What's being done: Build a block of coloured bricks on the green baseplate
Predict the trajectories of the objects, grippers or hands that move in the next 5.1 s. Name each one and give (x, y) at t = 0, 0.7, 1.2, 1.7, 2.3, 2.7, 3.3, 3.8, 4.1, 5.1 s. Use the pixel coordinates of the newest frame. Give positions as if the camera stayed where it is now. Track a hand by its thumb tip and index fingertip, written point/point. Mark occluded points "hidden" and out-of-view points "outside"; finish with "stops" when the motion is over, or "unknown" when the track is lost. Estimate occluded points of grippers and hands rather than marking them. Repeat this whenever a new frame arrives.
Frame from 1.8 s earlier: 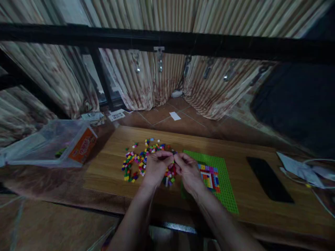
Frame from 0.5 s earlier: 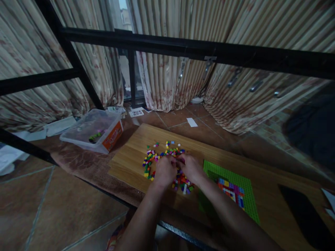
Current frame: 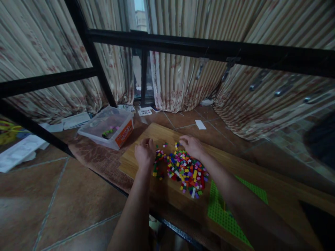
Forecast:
pile of loose coloured bricks: (182, 168) (188, 172) (182, 170) (188, 171) (184, 170) (180, 170) (183, 167) stops
left hand: (151, 141)/(152, 142) (179, 151)/(180, 151) (165, 146)/(168, 148) (172, 157)/(171, 152) (165, 142)/(163, 139) (166, 141)/(164, 139) (179, 142)/(176, 140) (235, 181)/(237, 182) (238, 189)/(240, 188) (240, 190)/(237, 183)
right hand: (180, 142)/(178, 141) (193, 149)/(187, 148) (193, 155)/(186, 153) (206, 157)/(199, 157) (193, 153)/(191, 151) (182, 149)/(181, 151) (193, 156)/(189, 157) (270, 195)/(262, 193) (256, 200)/(248, 200) (254, 197)/(249, 187)

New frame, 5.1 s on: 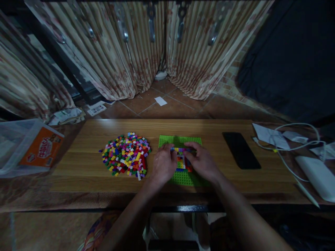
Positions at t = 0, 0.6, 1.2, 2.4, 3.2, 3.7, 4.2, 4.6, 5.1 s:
small lime green brick: hidden hidden hidden hidden (140, 170) (142, 170) (144, 165) (144, 164) (159, 154)
left hand: (175, 151)/(175, 146) (177, 153)/(176, 147) (177, 153)/(176, 147) (116, 143)/(120, 140) (139, 174)/(145, 174) (139, 175)/(147, 172) (147, 168)/(145, 167) (146, 166)/(143, 166) (160, 159)/(164, 159)
right hand: (186, 151)/(184, 145) (185, 152)/(182, 147) (185, 152)/(180, 149) stops

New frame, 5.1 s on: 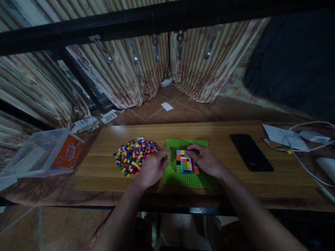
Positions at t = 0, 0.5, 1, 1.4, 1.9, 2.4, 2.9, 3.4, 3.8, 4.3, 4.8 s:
small lime green brick: (166, 156) (178, 154) (183, 153) (183, 152) (183, 151) (183, 151) (183, 151) (183, 151) (183, 151) hidden hidden
left hand: (168, 161)/(171, 160) (177, 157)/(179, 158) (182, 154)/(183, 155) (181, 154)/(182, 155) (181, 154)/(182, 155) (181, 155)/(182, 149) (182, 155)/(182, 149) (178, 156)/(182, 149) (179, 155)/(183, 152) (147, 141)/(152, 141) (146, 143)/(150, 142)
right hand: (189, 152)/(186, 151) (192, 150)/(188, 148) (193, 152)/(189, 149) (193, 152)/(189, 150) (192, 152)/(188, 151) (186, 152)/(184, 151) (187, 153)/(183, 151) (193, 152)/(192, 147) (192, 156)/(190, 151) (191, 148)/(191, 146) (152, 177)/(151, 177)

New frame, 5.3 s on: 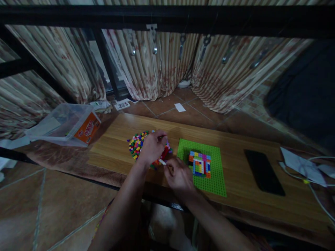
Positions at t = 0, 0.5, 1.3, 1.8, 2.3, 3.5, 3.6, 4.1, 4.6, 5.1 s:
long white brick: (162, 162) (193, 159) stops
left hand: (166, 137)/(169, 137) (192, 159)/(191, 162) (192, 158)/(195, 160) (192, 158)/(194, 160) (192, 157)/(194, 161) (194, 161)/(193, 162) (195, 161)/(194, 162) (158, 150)/(160, 150) (157, 155)/(158, 153) (156, 150)/(158, 150)
right hand: (167, 166)/(165, 167) (197, 164)/(197, 166) (195, 164)/(194, 167) (201, 159)/(198, 161) (200, 159)/(192, 156) (214, 155)/(206, 153) (213, 156)/(206, 154) (209, 154)/(203, 154) (210, 154)/(203, 152) (212, 154)/(205, 152)

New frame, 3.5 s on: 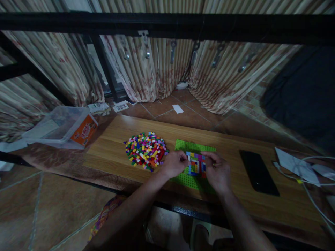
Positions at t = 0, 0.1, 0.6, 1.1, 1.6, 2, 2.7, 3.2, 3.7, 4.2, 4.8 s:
small yellow brick: hidden hidden hidden hidden hidden hidden (180, 152) (186, 157) (187, 158) (187, 157) hidden
left hand: (189, 162)/(188, 163) (190, 162)/(189, 163) (153, 151)/(155, 152) (153, 157)/(154, 155) (152, 152)/(154, 152) (155, 154)/(157, 153) (180, 155)/(180, 156) (188, 159)/(187, 161) (187, 154)/(185, 161) (190, 162)/(187, 161) (190, 162)/(186, 160)
right hand: (208, 156)/(200, 154) (207, 157)/(200, 155) (203, 155)/(197, 155) (204, 155)/(198, 153) (206, 155)/(199, 153) (205, 155)/(198, 153) (207, 153)/(200, 152) (208, 153)/(200, 151) (207, 153)/(199, 151) (199, 161)/(186, 155) (197, 161)/(185, 155)

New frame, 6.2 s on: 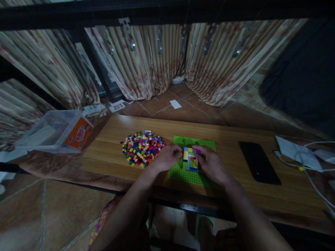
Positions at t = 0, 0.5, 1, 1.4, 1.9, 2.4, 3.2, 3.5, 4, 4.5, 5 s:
left hand: (180, 154)/(184, 156) (154, 152)/(158, 153) (150, 151)/(155, 151) (151, 152)/(154, 152) (155, 146)/(154, 149) (188, 154)/(187, 157) (182, 152)/(183, 153) (183, 153)/(185, 153) (186, 150)/(183, 149) stops
right hand: (197, 154)/(191, 148) (195, 152)/(189, 146) (194, 151)/(189, 147) (194, 151)/(189, 148) (199, 147)/(195, 143) (188, 157)/(184, 155) (193, 153)/(189, 153) (193, 151)/(191, 152) (192, 151)/(194, 145) (191, 152)/(193, 147) (192, 147)/(193, 147)

